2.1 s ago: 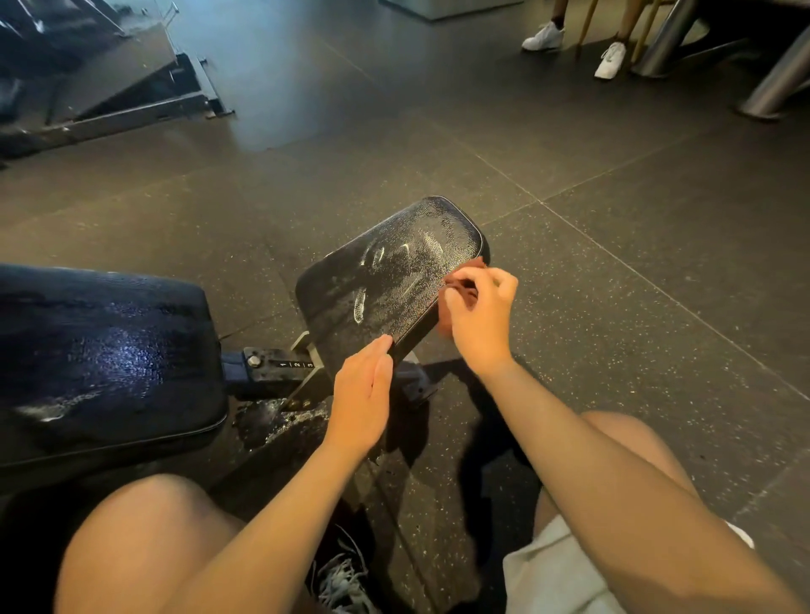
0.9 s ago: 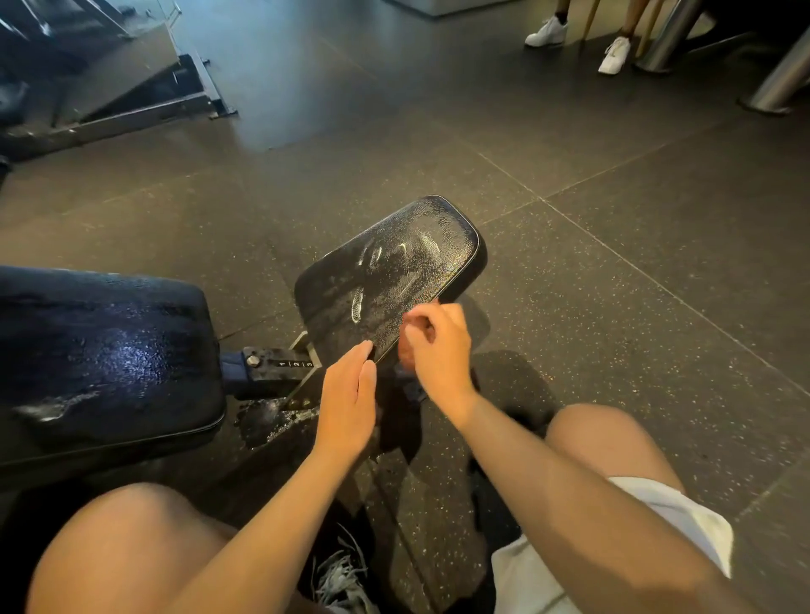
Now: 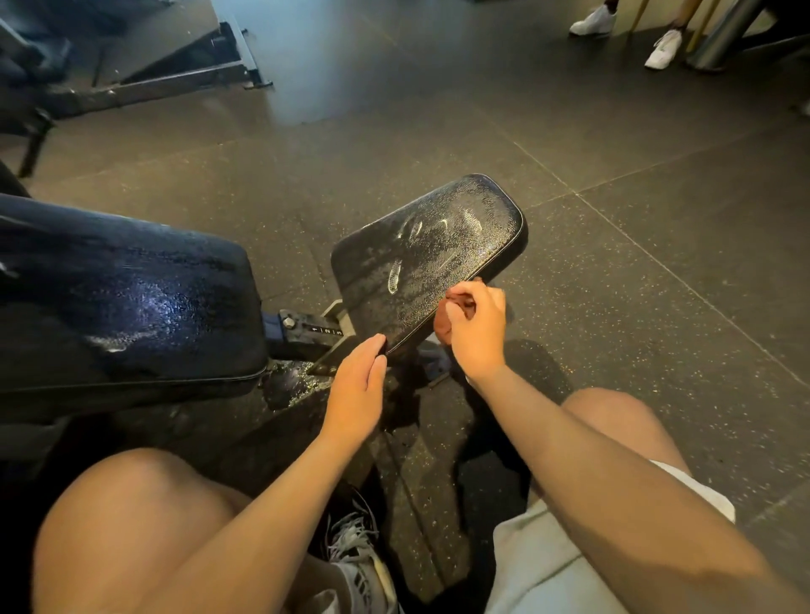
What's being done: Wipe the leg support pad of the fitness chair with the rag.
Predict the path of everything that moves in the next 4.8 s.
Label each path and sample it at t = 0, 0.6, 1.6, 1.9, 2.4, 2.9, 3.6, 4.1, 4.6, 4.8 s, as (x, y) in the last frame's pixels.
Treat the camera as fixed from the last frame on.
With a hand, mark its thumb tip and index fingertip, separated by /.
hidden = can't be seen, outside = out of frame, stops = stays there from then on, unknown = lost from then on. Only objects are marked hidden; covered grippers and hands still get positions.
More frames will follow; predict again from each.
reddish-brown rag: (448, 319) (413, 343) (375, 369) (368, 328) (392, 339) (378, 344) (380, 336) (369, 336) (365, 342) (358, 318)
left hand: (378, 358)/(379, 336) (374, 364)/(373, 340) (355, 352)/(363, 340) (410, 352)/(403, 314) (399, 348)/(392, 324) (382, 353)/(373, 325) (368, 333)/(362, 311) (363, 331)/(349, 312) (357, 337)/(346, 321) (350, 310)/(337, 299)
right hand: (455, 309)/(449, 296) (416, 334)/(411, 322) (404, 331)/(389, 323) (427, 318)/(414, 309) (427, 334)/(413, 324) (426, 333)/(419, 313) (416, 340)/(407, 319) (399, 341)/(389, 320) (386, 334)/(379, 314) (393, 334)/(383, 315)

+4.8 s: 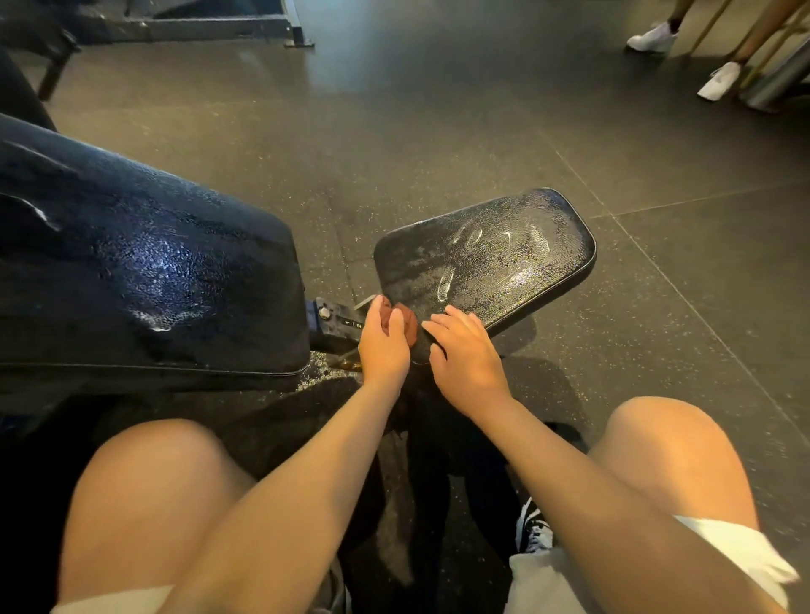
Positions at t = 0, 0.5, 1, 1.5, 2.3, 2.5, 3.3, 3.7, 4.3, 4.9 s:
reddish-brown rag: (400, 320) (414, 353) (452, 334) (461, 292) (431, 307) (477, 267) (496, 271) stops
left hand: (394, 310)/(380, 295) (409, 341)/(399, 320) (436, 314)/(444, 299) (437, 319)/(450, 320) (405, 328)/(417, 316) (398, 326)/(398, 309) (421, 320)/(425, 312) (442, 317)/(444, 309) (464, 299)/(473, 308) (467, 304)/(477, 321)
right hand: (438, 345)/(429, 323) (436, 348)/(430, 326) (477, 317)/(455, 296) (464, 315)/(459, 296) (430, 345)/(422, 330) (461, 295)/(463, 264) (491, 292)/(494, 273) (494, 291)/(493, 273) (476, 307)/(466, 291) (481, 301)/(472, 280)

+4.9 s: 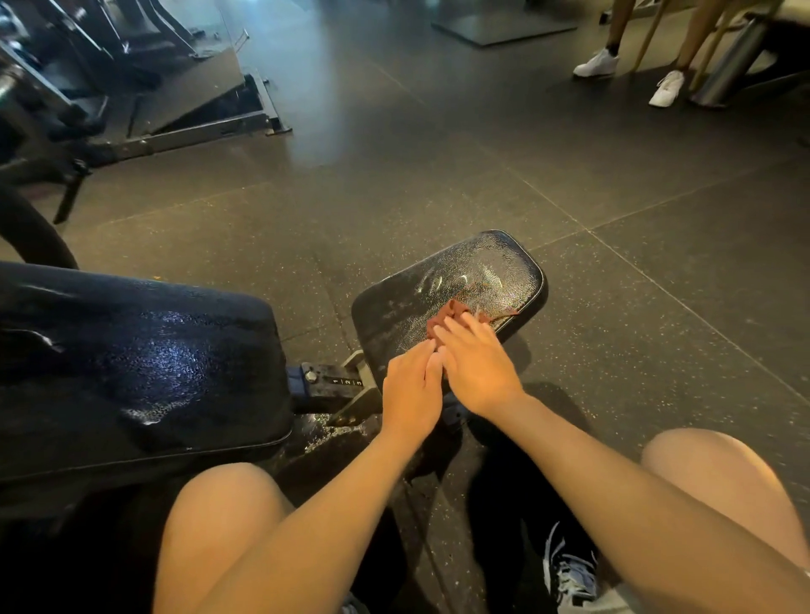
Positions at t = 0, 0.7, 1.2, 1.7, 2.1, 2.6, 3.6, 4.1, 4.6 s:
reddish-brown rag: (452, 318) (477, 319) (437, 294) (415, 317) (396, 332) (379, 345) (378, 325) (387, 326) (390, 334)
left hand: (431, 350)/(444, 364) (430, 335)/(430, 316) (403, 334)/(415, 328) (396, 359)/(402, 347) (380, 365)/(387, 357) (364, 373)/(363, 356) (389, 338)/(380, 319) (402, 340)/(394, 318) (418, 357)/(392, 327)
right hand: (444, 344)/(436, 326) (473, 320)/(471, 292) (439, 335)/(428, 316) (433, 345)/(420, 329) (399, 370)/(396, 357) (385, 373)/(384, 366) (436, 323)/(431, 302) (431, 324)/(432, 310) (425, 339)/(423, 319)

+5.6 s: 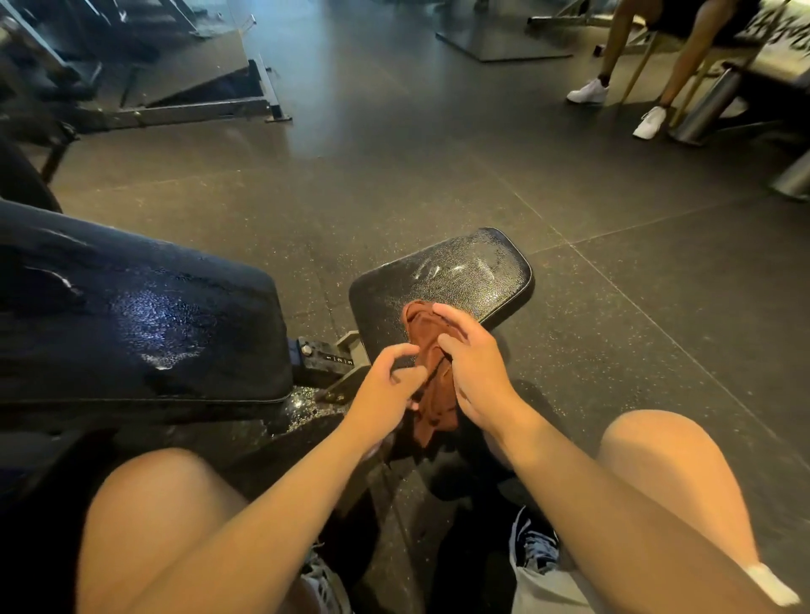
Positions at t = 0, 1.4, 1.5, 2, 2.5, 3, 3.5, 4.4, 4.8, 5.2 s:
reddish-brown rag: (433, 367) (416, 370) (417, 369) (425, 343) (408, 325) (385, 316) (394, 316) (484, 274) (471, 271) (481, 275)
left hand: (425, 364)/(423, 350) (400, 348)/(400, 330) (401, 340)/(404, 331) (409, 298)/(418, 295) (382, 321)/(378, 306) (361, 318)/(366, 310) (366, 321)/(370, 311) (426, 297)/(425, 289) (422, 299)/(424, 288) (420, 306)/(423, 297)
right hand: (442, 343)/(430, 307) (428, 348)/(413, 325) (434, 338)/(423, 323) (437, 308)/(430, 294) (415, 320)/(409, 303) (385, 320)/(387, 311) (394, 321)/(393, 304) (478, 271)/(487, 249) (465, 267)/(470, 249) (477, 274)/(484, 256)

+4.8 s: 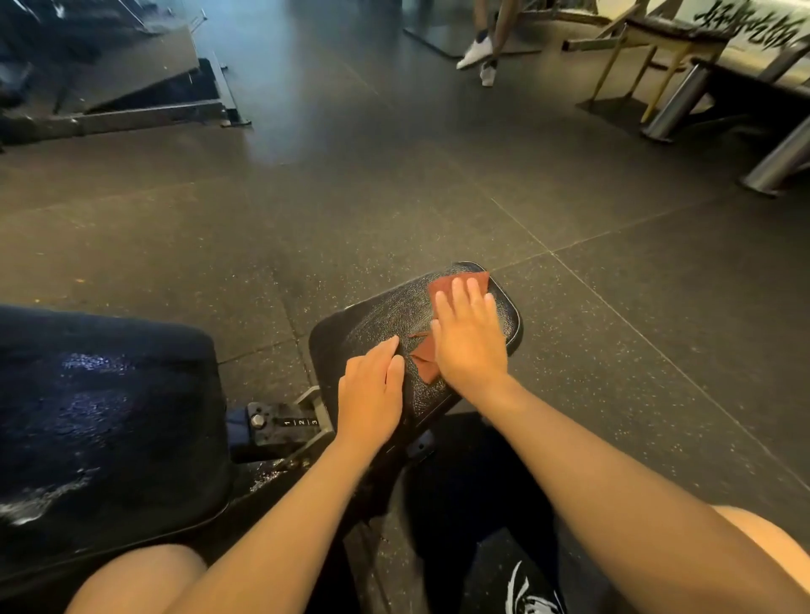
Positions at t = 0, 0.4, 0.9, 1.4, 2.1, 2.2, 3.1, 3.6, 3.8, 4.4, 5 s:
reddish-brown rag: (448, 319) (460, 324) (378, 356) (336, 371) (350, 390) (353, 391) (379, 403) (366, 371) (357, 333) (321, 346) (386, 331)
left hand: (392, 357)/(395, 340) (390, 367)/(393, 352) (330, 387)/(330, 371) (307, 386)/(310, 371) (339, 404)/(341, 391) (351, 412)/(338, 391) (368, 374)/(395, 364) (335, 375)/(344, 367) (320, 366)/(341, 362) (294, 367)/(315, 358) (339, 375)/(347, 366)
right hand: (440, 316)/(445, 292) (456, 324)/(463, 299) (369, 358)/(371, 331) (332, 387)/(331, 363) (358, 381)/(360, 351) (369, 393)/(369, 365) (390, 368)/(367, 340) (358, 369)/(354, 340) (343, 344)/(347, 322) (314, 379)/(319, 372) (372, 345)/(378, 317)

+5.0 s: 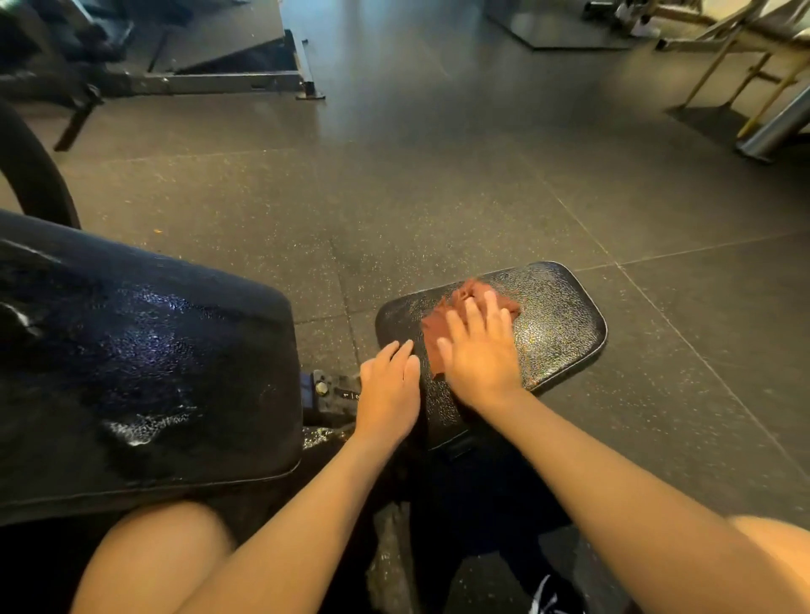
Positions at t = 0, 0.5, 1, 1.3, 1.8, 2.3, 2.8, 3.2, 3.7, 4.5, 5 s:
reddish-brown rag: (461, 320) (472, 329) (534, 295) (490, 287) (441, 315) (409, 320) (405, 328) (435, 343) (491, 324) (549, 304) (566, 309)
left hand: (409, 357)/(414, 349) (441, 349)/(449, 366) (484, 317)/(488, 317) (457, 302)/(463, 294) (409, 338)/(426, 341) (380, 339)/(399, 341) (382, 349)/(392, 340) (410, 366)/(417, 366) (432, 377)/(423, 356) (516, 345)/(516, 323) (511, 339)/(513, 320)
right hand: (446, 332)/(452, 305) (460, 355)/(463, 339) (533, 309)/(525, 283) (465, 311)/(464, 295) (433, 326)/(430, 315) (410, 340)/(399, 326) (399, 355)/(391, 338) (436, 373)/(431, 344) (485, 351)/(480, 325) (539, 324)/(545, 298) (542, 342)/(555, 311)

